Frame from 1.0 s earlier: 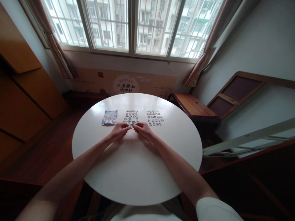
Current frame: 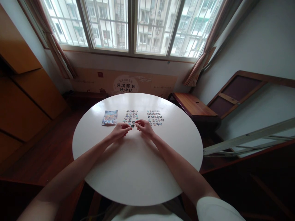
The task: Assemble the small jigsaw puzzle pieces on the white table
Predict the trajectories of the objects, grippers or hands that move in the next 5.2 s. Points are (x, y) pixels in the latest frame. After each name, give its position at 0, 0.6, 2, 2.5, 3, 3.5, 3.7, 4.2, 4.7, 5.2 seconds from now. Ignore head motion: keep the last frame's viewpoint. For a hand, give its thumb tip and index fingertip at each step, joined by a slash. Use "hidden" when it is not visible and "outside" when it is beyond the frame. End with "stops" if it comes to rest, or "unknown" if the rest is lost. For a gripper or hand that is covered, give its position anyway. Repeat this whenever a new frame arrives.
left hand: (134, 129)/(132, 131) (132, 134)/(129, 137) (129, 134)/(125, 136) (128, 132)/(120, 134) (128, 132)/(121, 135) (126, 129)/(124, 128) (124, 127)/(121, 121) (124, 130)/(122, 127) stops
right hand: (134, 125)/(134, 125) (137, 121)/(135, 121) (142, 118)/(138, 118) (139, 123)/(136, 123) (138, 124)/(136, 124) (138, 125)/(136, 124) (140, 124)/(137, 123) (141, 124)/(139, 124) stops

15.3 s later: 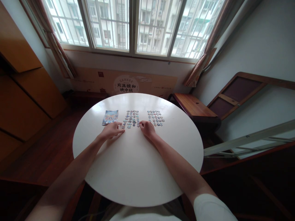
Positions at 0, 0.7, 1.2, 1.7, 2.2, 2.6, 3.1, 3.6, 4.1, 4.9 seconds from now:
right hand: (141, 124)/(139, 125) (143, 123)/(141, 114) (141, 126)/(138, 116) (141, 125)/(138, 116) (141, 125)/(138, 117) (141, 124)/(138, 118) (141, 123)/(140, 125) (142, 124)/(141, 127) stops

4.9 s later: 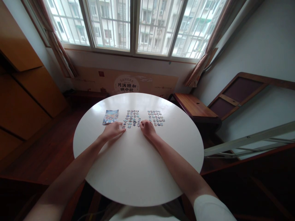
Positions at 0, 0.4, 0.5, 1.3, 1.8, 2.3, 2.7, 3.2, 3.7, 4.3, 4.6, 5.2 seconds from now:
left hand: (126, 130)/(123, 128) (126, 130)/(123, 127) (126, 130)/(123, 126) (125, 130)/(124, 125) (125, 130)/(125, 123) (125, 130)/(125, 122) (125, 130)/(125, 123) (125, 130)/(122, 122) (126, 131)/(122, 126) stops

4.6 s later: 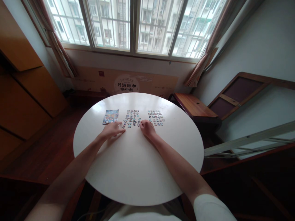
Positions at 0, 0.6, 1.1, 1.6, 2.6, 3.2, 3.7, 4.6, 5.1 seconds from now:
right hand: (142, 124)/(141, 127) (142, 124)/(141, 127) (142, 124)/(141, 127) (142, 124)/(141, 127) (142, 124)/(141, 127) (142, 124)/(141, 127) (142, 124)/(140, 127) (142, 124)/(140, 127) (139, 117)/(140, 116)

